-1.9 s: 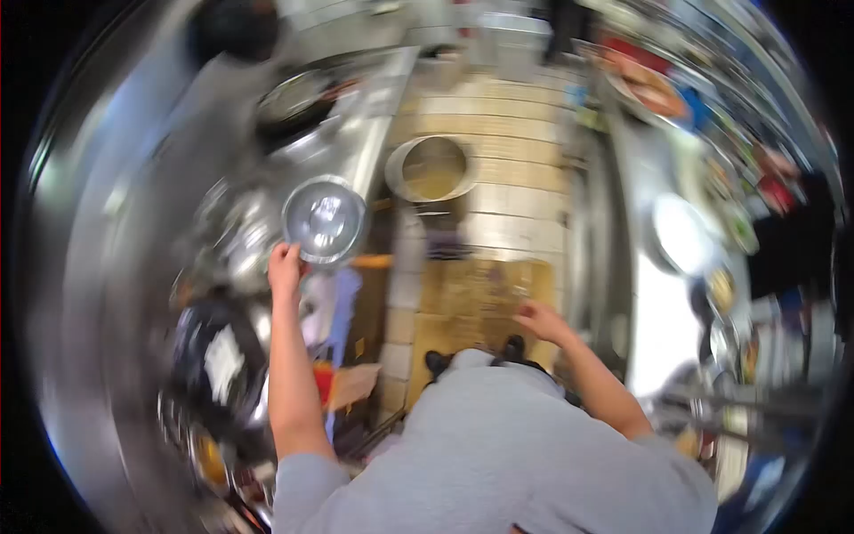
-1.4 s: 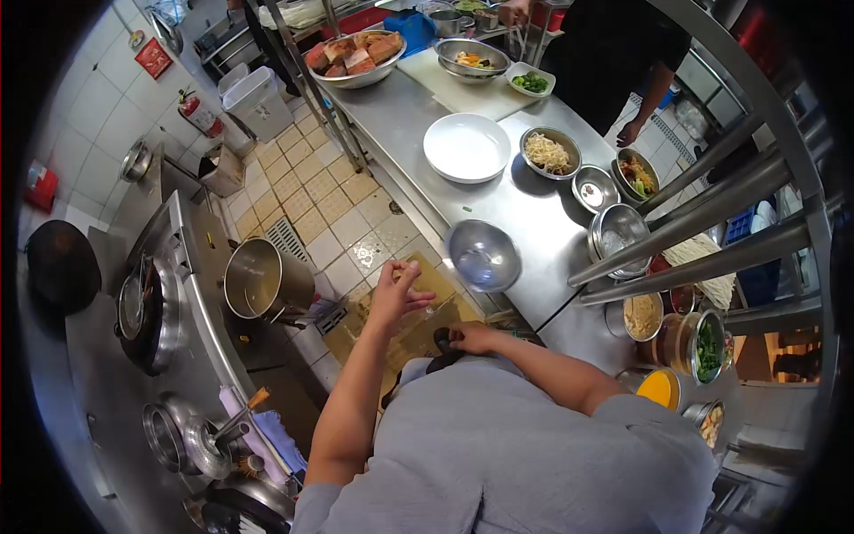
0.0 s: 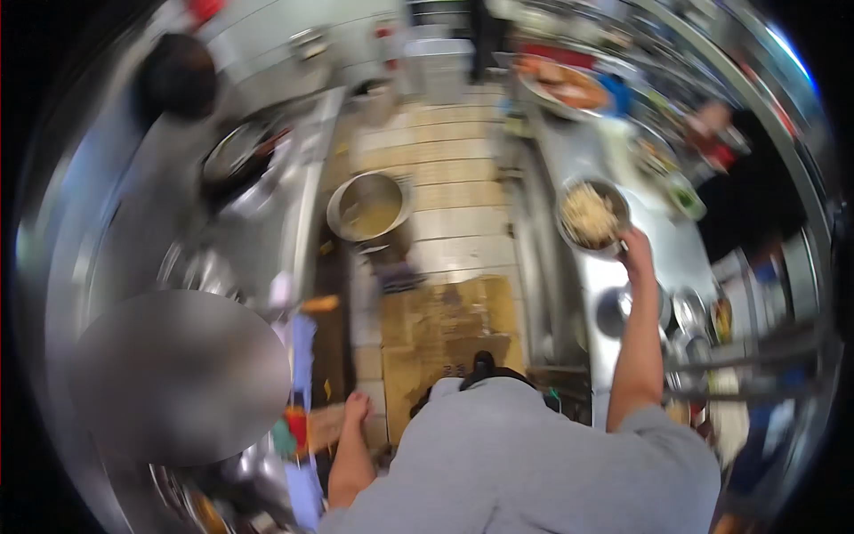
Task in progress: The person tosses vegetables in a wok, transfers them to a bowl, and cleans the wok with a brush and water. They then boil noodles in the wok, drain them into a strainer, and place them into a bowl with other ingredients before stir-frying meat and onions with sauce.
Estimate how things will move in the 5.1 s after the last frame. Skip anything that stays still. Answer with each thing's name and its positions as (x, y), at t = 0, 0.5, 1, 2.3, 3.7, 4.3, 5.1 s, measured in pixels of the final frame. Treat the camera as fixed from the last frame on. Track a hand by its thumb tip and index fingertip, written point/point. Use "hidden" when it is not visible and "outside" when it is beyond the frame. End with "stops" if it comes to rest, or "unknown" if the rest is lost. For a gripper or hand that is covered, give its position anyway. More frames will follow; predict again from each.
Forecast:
steel bowl of bean sprouts: (592, 215) (377, 352) (388, 418) (554, 513) (565, 507) (552, 526) (555, 517)
left hand: (367, 393)/(367, 395) (365, 394)/(373, 390) (410, 443)/(415, 445) (579, 498)/(579, 497) (582, 492)/(580, 489) (571, 512)/(570, 509) (577, 501)/(577, 500)
right hand: (621, 233)/(617, 229) (384, 328)/(384, 330) (342, 395)/(349, 389) outside outside outside outside

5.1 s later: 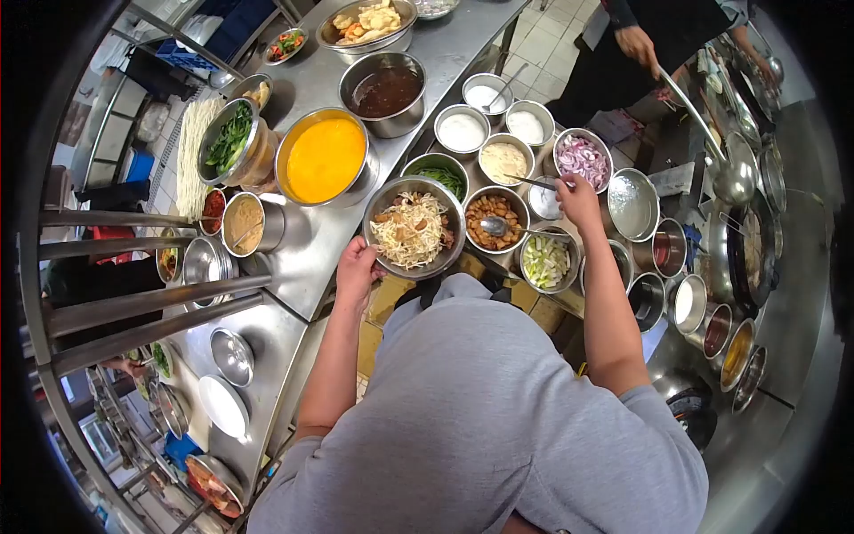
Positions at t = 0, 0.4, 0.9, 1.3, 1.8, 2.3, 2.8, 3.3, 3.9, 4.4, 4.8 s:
steel bowl of bean sprouts: (414, 228) (411, 223) (416, 212) (408, 218) (425, 208) (430, 184) (424, 194) (427, 205) (434, 197) (439, 163) (427, 201)
small steel seasoning spoon: (531, 182) (527, 182) (512, 177) (545, 169) (517, 162) (520, 157) (558, 135) (531, 132) (541, 135) (534, 142) (491, 131)
left hand: (376, 244)/(374, 249) (373, 240)/(369, 246) (379, 229)/(373, 236) (375, 238)/(371, 245) (389, 226)/(384, 232) (399, 201)/(395, 207) (391, 213)/(385, 218) (392, 222)/(387, 228) (397, 210)/(393, 217) (406, 179)/(401, 185) (392, 219)/(388, 227)
right hand: (557, 182)/(562, 184) (552, 180)/(553, 185) (520, 180)/(518, 175) (571, 182)/(564, 177) (543, 159)/(537, 160) (573, 167)/(561, 164) (583, 144)/(578, 142) (549, 136)/(546, 134) (561, 137)/(555, 137) (578, 155)/(569, 150) (521, 135)/(516, 133)

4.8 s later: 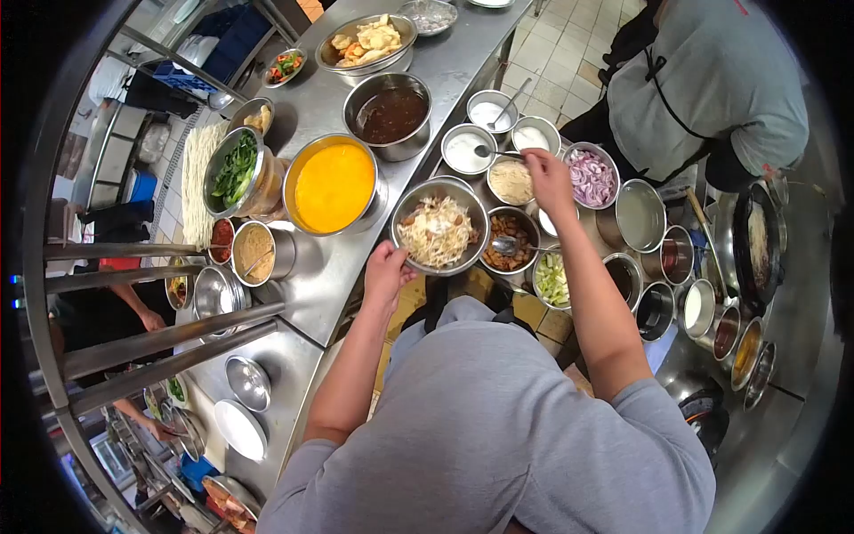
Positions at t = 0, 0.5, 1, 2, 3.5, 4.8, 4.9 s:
steel bowl of bean sprouts: (439, 227) (430, 242) (451, 185) (319, 365) hidden hidden hidden
small steel seasoning spoon: (500, 154) (478, 162) (528, 176) (518, 217) hidden hidden hidden
steel ladle with wooden handle: hidden hidden hidden hidden (561, 524) (635, 513) (639, 507)
left hand: (406, 246)/(402, 255) (397, 264)/(394, 269) (419, 203)/(412, 210) (324, 395)/(325, 387) (581, 386)/(577, 383) (548, 345)/(547, 341) (544, 340)/(542, 336)
right hand: (530, 156)/(525, 153) (500, 160)/(494, 158) (572, 186)/(565, 183) (554, 361)/(546, 351) (573, 421)/(566, 414) (613, 517)/(614, 515) (618, 512)/(617, 511)

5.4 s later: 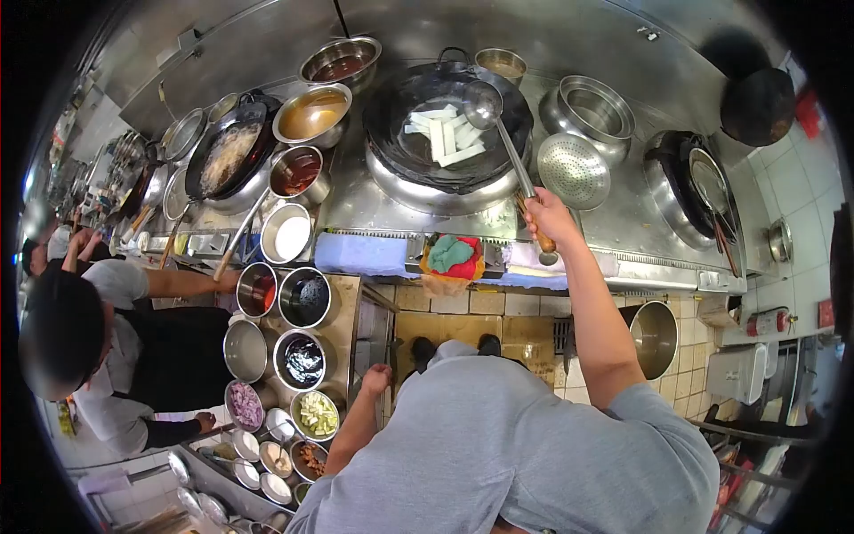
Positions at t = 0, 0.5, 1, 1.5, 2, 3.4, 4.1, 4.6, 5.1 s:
steel ladle with wooden handle: (510, 147) (477, 147) (485, 161) (501, 143) (488, 154) (627, 34) (717, 79) (613, 129) (641, 91)
steel swivel faucet: (650, 35) (650, 35) (650, 35) (650, 35) (650, 35) (650, 35) (676, 57) stops
left hand: (390, 369)/(390, 369) (384, 359)/(384, 357) (380, 370)/(381, 369) (385, 362)/(386, 360) (382, 381)/(383, 379) (426, 371)/(427, 370) (402, 365)/(404, 364) (410, 365)/(411, 364) (408, 378)/(409, 378)
right hand: (525, 201)/(524, 201) (507, 201)/(503, 198) (511, 221)/(511, 204) (506, 197)/(509, 187) (501, 222)/(511, 198) (635, 41)/(638, 44) (723, 119)/(718, 111) (618, 137)/(616, 136) (628, 110)/(630, 113)

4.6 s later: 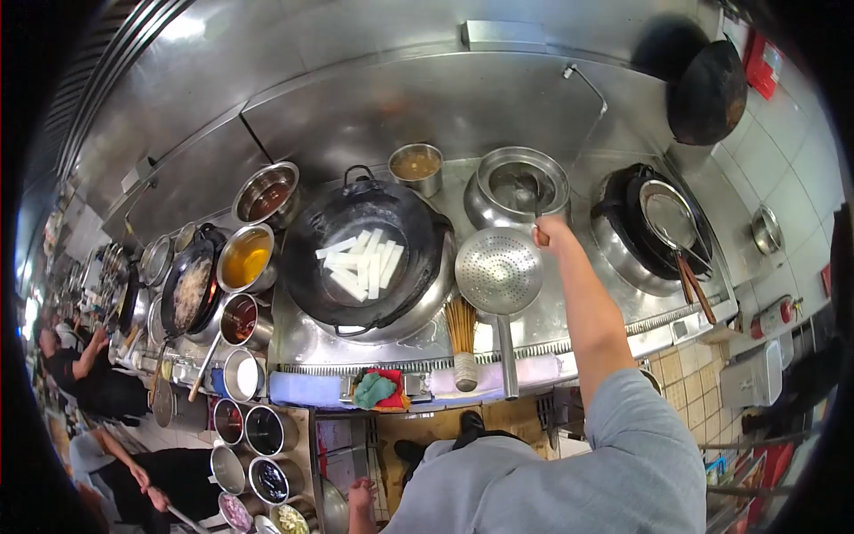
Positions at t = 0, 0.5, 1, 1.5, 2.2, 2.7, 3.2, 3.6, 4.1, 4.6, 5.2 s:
steel ladle with wooden handle: (536, 207) (558, 152) (531, 196) (501, 126) (528, 192) (422, 141) (458, 147) (529, 201) (501, 168) (385, 148) (527, 182)
left hand: (366, 480)/(368, 479) (370, 489)/(372, 489) (364, 495)/(365, 495) (374, 510)/(375, 509) (356, 507)/(358, 507) (371, 521)/(372, 521) (380, 525)/(384, 525) (349, 511)/(353, 509) (368, 519)/(369, 521) (374, 531)/(377, 530) (375, 523)/(379, 524)
right hand: (538, 219)/(536, 218) (542, 185)/(545, 187) (528, 189)/(531, 190) (494, 136)/(499, 137) (523, 184)/(527, 186) (409, 129)/(418, 130) (451, 194)/(455, 186) (522, 216)/(526, 215) (490, 169)/(494, 171) (371, 139)/(376, 139) (526, 209)/(527, 206)

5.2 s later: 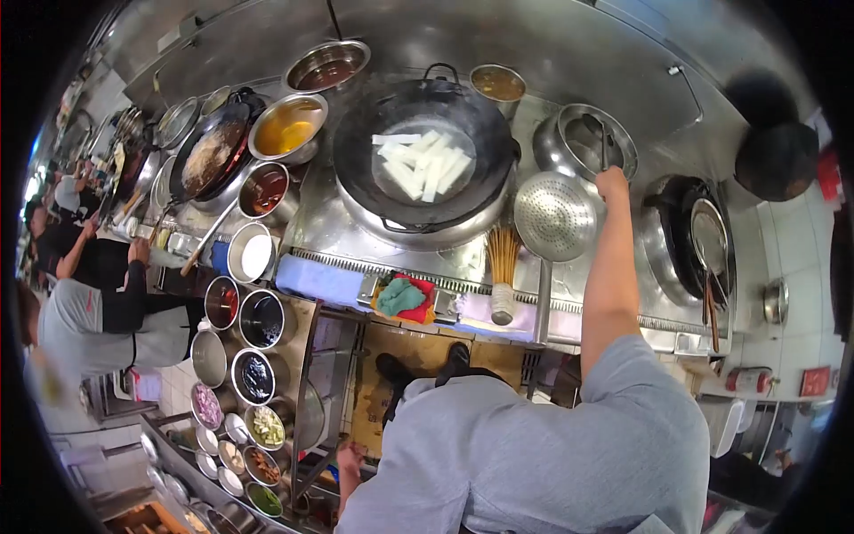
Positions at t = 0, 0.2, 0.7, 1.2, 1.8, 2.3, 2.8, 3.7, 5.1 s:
steel ladle with wooden handle: (603, 147) (600, 166) (657, 205) (609, 337) (556, 287) stops
left hand: (350, 440)/(354, 442) (330, 411)/(331, 411) (358, 393)/(359, 391) (355, 372)/(358, 373) (365, 372)/(364, 373) (348, 421)/(349, 420) (375, 461)/(374, 456) (353, 475)/(352, 468) (345, 466)/(345, 463)
right hand: (603, 171)/(604, 169) (610, 174)/(613, 176) (682, 246)/(676, 242) (614, 392)/(617, 383) (548, 371)/(562, 349) (509, 412)/(508, 409) (438, 488)/(437, 483) (440, 476)/(440, 471) (455, 479)/(454, 477)

